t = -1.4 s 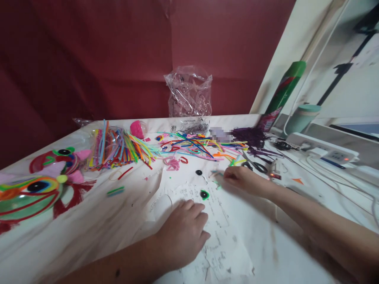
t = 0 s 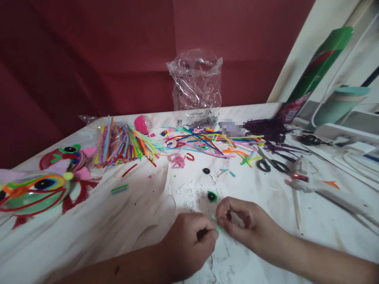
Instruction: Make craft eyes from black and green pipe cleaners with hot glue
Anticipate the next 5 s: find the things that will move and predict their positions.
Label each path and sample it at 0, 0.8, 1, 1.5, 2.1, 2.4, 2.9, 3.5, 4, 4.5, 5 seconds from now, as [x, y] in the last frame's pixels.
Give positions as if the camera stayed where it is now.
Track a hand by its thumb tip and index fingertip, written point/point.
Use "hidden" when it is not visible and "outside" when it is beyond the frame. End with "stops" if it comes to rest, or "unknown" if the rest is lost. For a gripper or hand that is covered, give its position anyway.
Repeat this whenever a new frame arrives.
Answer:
short green pipe cleaner piece: [216, 224] [226, 194] [222, 200] [219, 197] stops
left hand: [212, 234]/[211, 247] [211, 230]/[213, 240] [212, 231]/[213, 241] [213, 234]/[214, 242] [213, 234]/[215, 243] [214, 233]/[215, 242] [214, 235]/[215, 242] [215, 236]/[215, 241] [213, 234]/[217, 235] [217, 237]/[221, 225] [227, 245]/[220, 224]
right hand: [219, 220]/[223, 225] [226, 189]/[227, 193] [227, 193]/[226, 198] [225, 200]/[221, 200] [224, 199]/[215, 198] [223, 198]/[213, 197] [222, 197]/[212, 196] [222, 198]/[214, 197] [226, 197]/[221, 201] [224, 196]/[213, 198] [225, 195]/[216, 197]

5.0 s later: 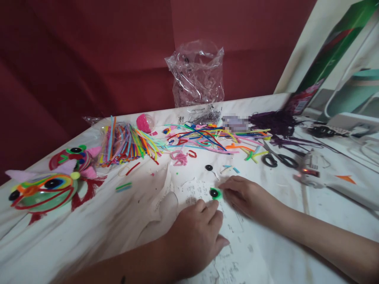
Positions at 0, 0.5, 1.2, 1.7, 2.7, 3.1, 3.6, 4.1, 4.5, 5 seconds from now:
left hand: [229, 242]/[222, 221] [228, 241]/[222, 225] [227, 246]/[222, 222] [227, 246]/[222, 219] [227, 246]/[223, 220] [220, 233]/[219, 228] [219, 234]/[218, 232] stops
right hand: [227, 191]/[218, 194] [222, 202]/[217, 207] [225, 196]/[223, 203] [227, 193]/[223, 201] [225, 196]/[222, 202] [227, 196]/[220, 200] [227, 194]/[215, 193] [225, 195]/[211, 192] [227, 199]/[211, 196] [227, 198]/[219, 200]

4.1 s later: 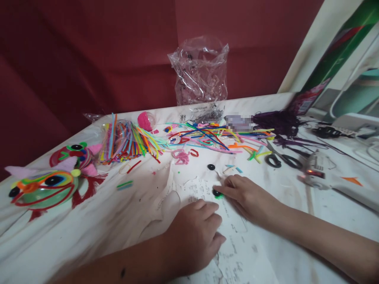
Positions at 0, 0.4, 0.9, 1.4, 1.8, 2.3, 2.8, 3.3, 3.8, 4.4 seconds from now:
left hand: [222, 236]/[220, 231] [223, 236]/[220, 231] [223, 235]/[220, 231] [223, 236]/[221, 230] [222, 234]/[221, 232] [222, 235]/[221, 230] [222, 235]/[221, 228] [221, 233]/[221, 228] [220, 232]/[221, 227] [222, 233]/[223, 222]
right hand: [228, 195]/[214, 191] [230, 199]/[214, 196] [230, 198]/[222, 201] [225, 193]/[223, 200] [249, 162]/[250, 175] [228, 203]/[222, 208] [226, 201]/[222, 209] [226, 202]/[224, 210] [229, 196]/[225, 200] [230, 198]/[224, 203]

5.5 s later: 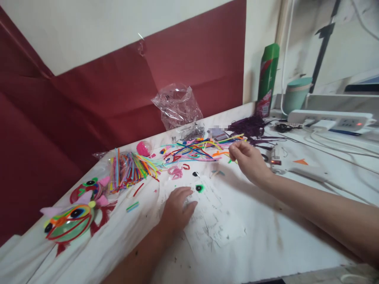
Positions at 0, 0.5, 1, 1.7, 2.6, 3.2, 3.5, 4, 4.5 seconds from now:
short light blue pipe cleaner piece: [219, 172] [219, 172] [224, 167] [211, 243] [210, 216] [209, 217] [209, 217] [207, 218] [205, 207]
left hand: [194, 201]/[194, 194] [204, 221]/[208, 212] [201, 216]/[206, 211] [207, 250]/[204, 251] [206, 218]/[204, 225] [198, 248]/[211, 248] [205, 245]/[210, 246] [199, 218]/[204, 222] [201, 209]/[197, 218]
right hand: [231, 148]/[233, 154] [245, 143]/[244, 144] [230, 165]/[229, 170] [215, 240]/[219, 249] [214, 224]/[209, 231] unknown

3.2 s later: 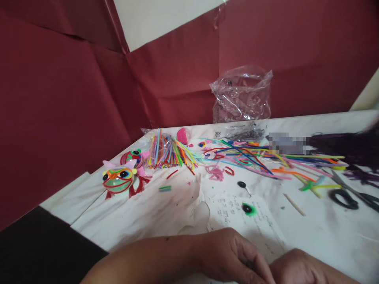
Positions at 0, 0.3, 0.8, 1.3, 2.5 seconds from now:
short light blue pipe cleaner piece: [273, 252] [276, 254] [280, 258] [268, 236] [264, 226]
left hand: outside outside [266, 252]/[265, 256] [264, 237]/[249, 241] [263, 244]/[260, 250]

